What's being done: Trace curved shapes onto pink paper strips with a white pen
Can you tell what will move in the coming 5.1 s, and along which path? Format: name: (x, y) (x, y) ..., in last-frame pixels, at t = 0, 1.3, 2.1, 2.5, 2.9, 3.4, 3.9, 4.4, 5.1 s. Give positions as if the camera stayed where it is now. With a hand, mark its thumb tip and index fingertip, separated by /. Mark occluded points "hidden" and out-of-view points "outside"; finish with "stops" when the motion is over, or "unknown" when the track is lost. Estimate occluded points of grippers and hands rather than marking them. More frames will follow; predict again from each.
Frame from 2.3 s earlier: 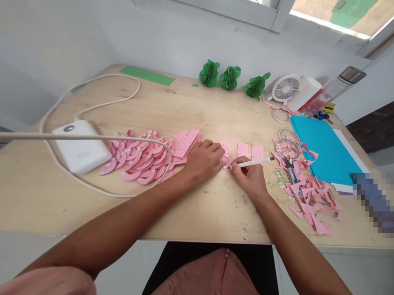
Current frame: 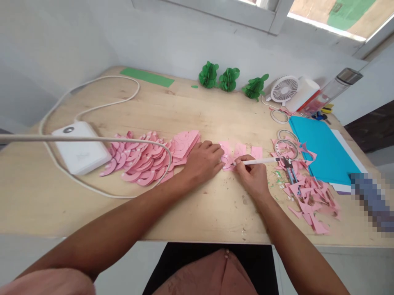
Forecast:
white pen: (255, 161) (250, 173) (244, 177) stops
right hand: (237, 162)/(236, 165) (237, 162)/(231, 153) (233, 164)/(227, 155) stops

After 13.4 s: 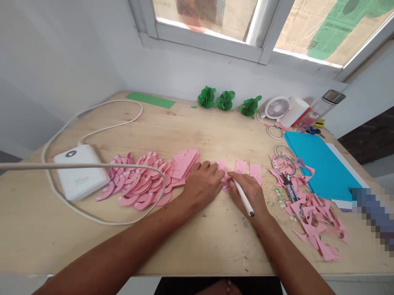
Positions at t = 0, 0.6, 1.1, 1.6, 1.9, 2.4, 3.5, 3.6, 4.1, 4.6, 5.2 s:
white pen: (243, 197) (260, 177) (240, 158) (238, 162) (236, 164) (235, 164) (234, 164) (234, 164) (235, 164) (236, 159) (235, 158)
right hand: (232, 183)/(226, 174) (241, 171)/(236, 170) (223, 158)/(223, 160) (221, 159)/(220, 159) (221, 161)/(219, 158) (222, 161)/(219, 158) (221, 161)/(219, 158) (222, 161)/(218, 158) (222, 161)/(219, 158) (220, 159)/(221, 160) (220, 159)/(220, 161)

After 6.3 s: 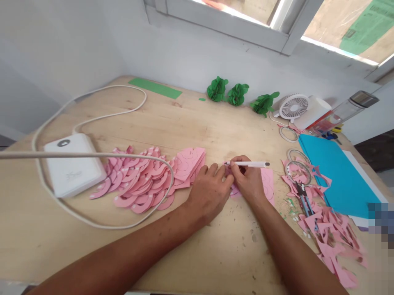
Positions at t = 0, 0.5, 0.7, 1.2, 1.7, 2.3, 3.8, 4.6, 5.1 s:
white pen: (247, 164) (249, 165) (249, 165) (251, 167) (251, 167) (253, 167) stops
right hand: (231, 163)/(231, 165) (233, 164)/(232, 166) (234, 165)/(233, 167) (236, 167)/(235, 169) (237, 167)/(235, 170) (238, 168)/(237, 171) (242, 169)/(241, 173) (242, 171)/(241, 176) (241, 172)/(241, 176)

